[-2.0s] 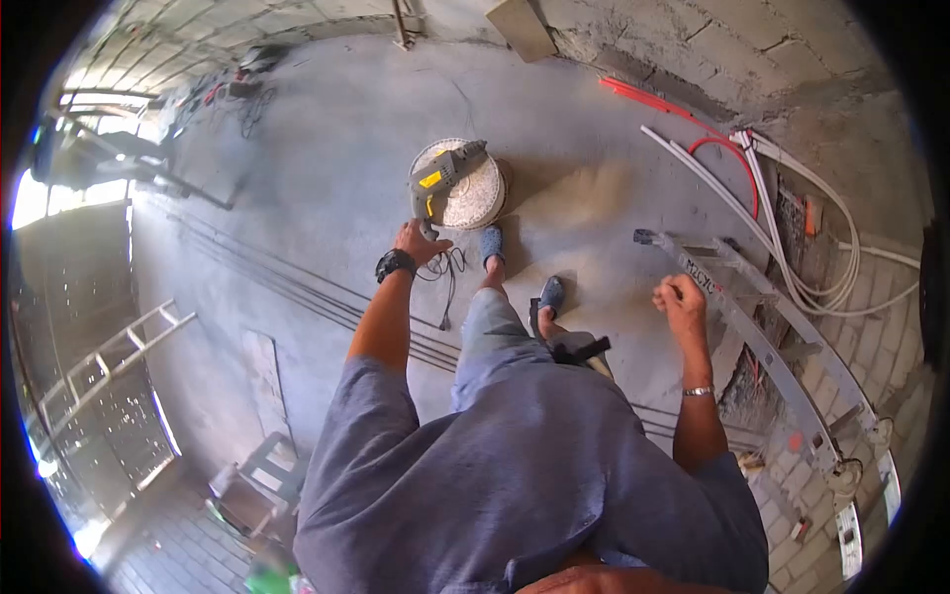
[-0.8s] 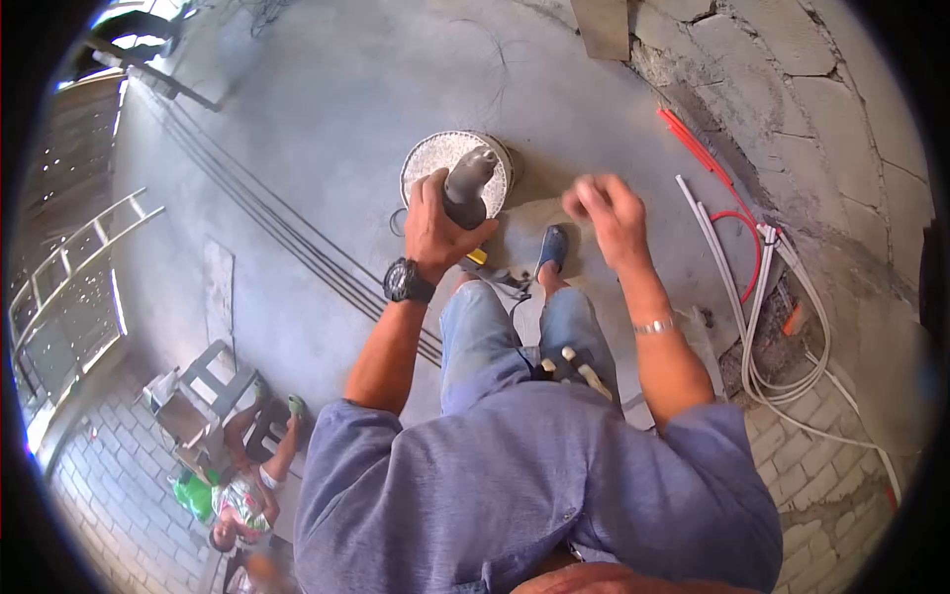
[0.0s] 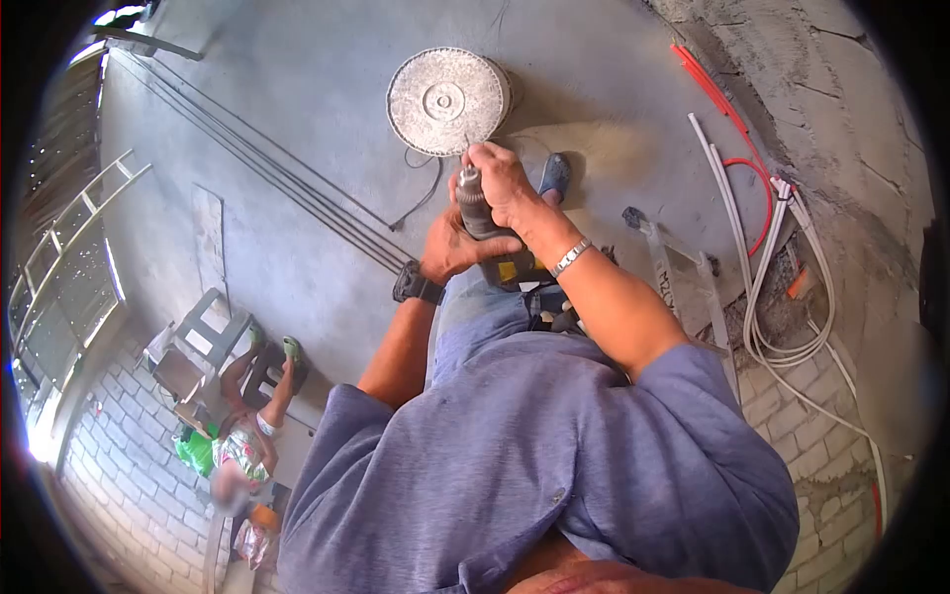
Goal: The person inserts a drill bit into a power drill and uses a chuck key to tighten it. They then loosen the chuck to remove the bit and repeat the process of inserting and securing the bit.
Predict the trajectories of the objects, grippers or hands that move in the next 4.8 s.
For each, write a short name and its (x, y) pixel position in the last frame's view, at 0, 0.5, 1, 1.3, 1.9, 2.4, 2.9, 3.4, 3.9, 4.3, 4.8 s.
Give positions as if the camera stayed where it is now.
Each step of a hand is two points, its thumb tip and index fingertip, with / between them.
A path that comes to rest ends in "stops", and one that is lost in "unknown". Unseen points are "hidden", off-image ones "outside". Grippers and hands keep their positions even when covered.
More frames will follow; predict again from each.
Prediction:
gray and yellow corded power drill: (491, 242) (483, 238) (485, 236) (492, 223) (506, 196) (506, 207) (506, 211) (503, 209) stops
thin metal drill bit: (468, 144) (508, 141) (502, 151) (494, 151) (514, 139) (508, 145) (506, 147) stops
left hand: (513, 244)/(496, 206) (506, 222)/(486, 214) (504, 219)/(485, 213) (512, 215)/(481, 177) (524, 171)/(514, 172) (516, 176)/(512, 180) (509, 180)/(517, 188) (506, 176)/(515, 184) (490, 170)/(514, 174) (489, 170)/(514, 171) (503, 178)/(507, 180)
right hand: (469, 150)/(464, 162) (509, 147)/(505, 155) (503, 139)/(502, 148) (495, 135)/(496, 144) (513, 125)/(516, 134) (507, 132)/(511, 139) (504, 133)/(508, 141) (500, 141)/(504, 150) (498, 146)/(499, 157) stops

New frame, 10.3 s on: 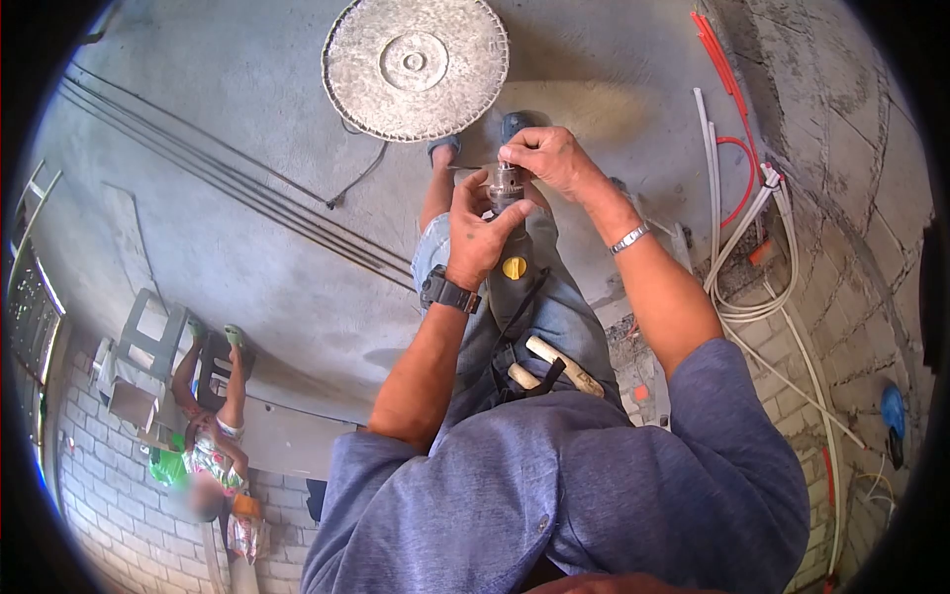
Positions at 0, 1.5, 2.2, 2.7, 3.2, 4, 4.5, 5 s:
left hand: (521, 200)/(494, 173) (519, 203)/(489, 172) (511, 198)/(483, 167) (501, 189)/(490, 167) (511, 189)/(483, 162) (509, 190)/(482, 162) (502, 186)/(481, 163) (512, 192)/(490, 171)

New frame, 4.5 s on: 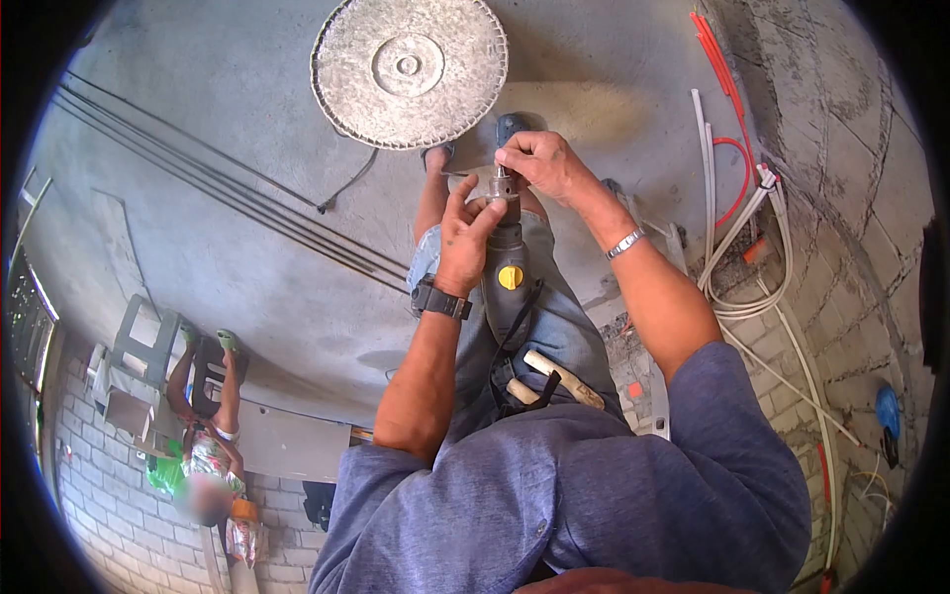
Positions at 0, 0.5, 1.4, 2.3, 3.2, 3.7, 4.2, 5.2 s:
gray and yellow corded power drill: (509, 267) (508, 267) (502, 282) (487, 299) outside outside outside outside
thin metal drill bit: (502, 154) (501, 154) (487, 165) (436, 197) outside outside outside outside
small metal chuck key: hidden hidden hidden hidden outside outside (534, 404) (538, 362)
left hand: (501, 201)/(478, 174) (511, 207)/(487, 182) (510, 230)/(506, 220) (494, 257)/(491, 249) (586, 593)/outside outside outside outside
right hand: (497, 155)/(505, 169) (499, 153)/(505, 167) (485, 129)/(468, 169) (526, 112)/(491, 138) (615, 316)/(629, 258) (571, 358)/(574, 298) (545, 414)/(550, 384) (532, 368)/(533, 347)

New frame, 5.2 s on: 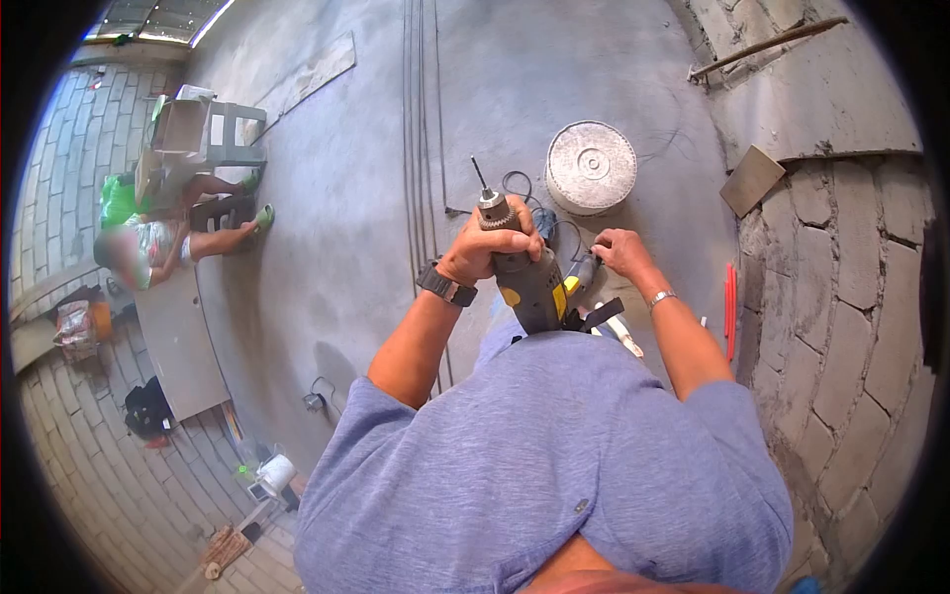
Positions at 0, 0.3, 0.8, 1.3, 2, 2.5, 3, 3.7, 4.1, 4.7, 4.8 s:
gray and yellow corded power drill: (528, 279) (519, 276) (532, 268) (551, 268) (555, 282) (566, 282) (531, 201) (466, 0) (538, 30) (566, 75) (565, 79)
thin metal drill bit: (479, 174) (459, 175) (465, 166) (462, 148) (462, 157) (415, 149) (356, 104) outside (494, 12) (514, 58) (508, 64)
small metal chuck key: (597, 254) (598, 252) (609, 260) (636, 259) (641, 282) (625, 236) (587, 167) (554, 31) (565, 41) (576, 55) (571, 56)
left hand: (520, 242)/(523, 228) (498, 231)/(506, 221) (506, 217)/(515, 210) (513, 211)/(524, 204) (518, 227)/(528, 217) (520, 246)/(527, 220) (468, 162)/(472, 138) outside (529, 4)/(524, 2) (563, 60)/(556, 55) (559, 65)/(551, 59)
right hand: (595, 250)/(599, 245) (596, 251)/(602, 249) (611, 243)/(612, 248) (641, 255)/(645, 249) (643, 268)/(643, 271) (623, 217)/(624, 229) (585, 154)/(584, 164) (549, 18)/(553, 25) (560, 33)/(567, 38) (572, 52)/(575, 57) (567, 56)/(571, 60)

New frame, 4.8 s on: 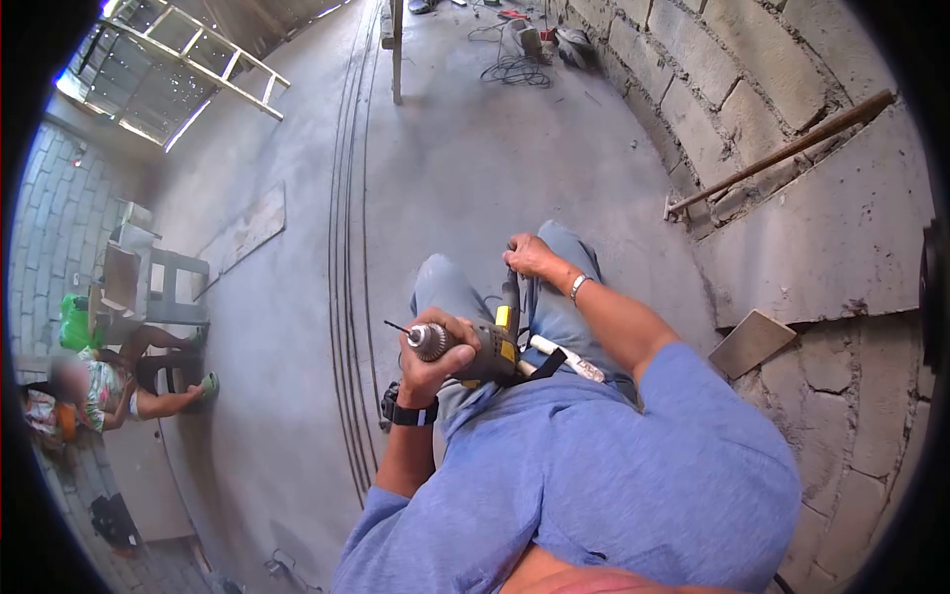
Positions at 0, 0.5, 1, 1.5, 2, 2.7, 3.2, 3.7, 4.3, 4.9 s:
gray and yellow corded power drill: (485, 353) (454, 361) (467, 341) (452, 330) (452, 330) (452, 330) (452, 330) (452, 330) (452, 330) (470, 330)
thin metal drill bit: (396, 327) (342, 372) (363, 321) (369, 307) stops
small metal chuck key: (511, 252) (506, 246) (547, 240) (559, 230) (572, 244) (562, 243) (568, 247) (564, 247) (610, 238) (549, 235)
left hand: (467, 352)/(455, 334) (376, 368)/(390, 353) (393, 316)/(412, 329) (555, 232)/(555, 230) (566, 246)/(564, 240) (560, 245)/(556, 242) (559, 245)/(562, 245) (569, 257)/(564, 245) (558, 240)/(542, 229) (378, 313)/(400, 304)
right hand: (504, 255)/(512, 259) (503, 237)/(510, 243) (542, 230)/(552, 234) (558, 232)/(566, 235) (571, 239)/(570, 245) (560, 233)/(565, 246) (567, 238)/(568, 246) (565, 233)/(569, 243) (620, 224)/(614, 232) (548, 234)/(546, 239)

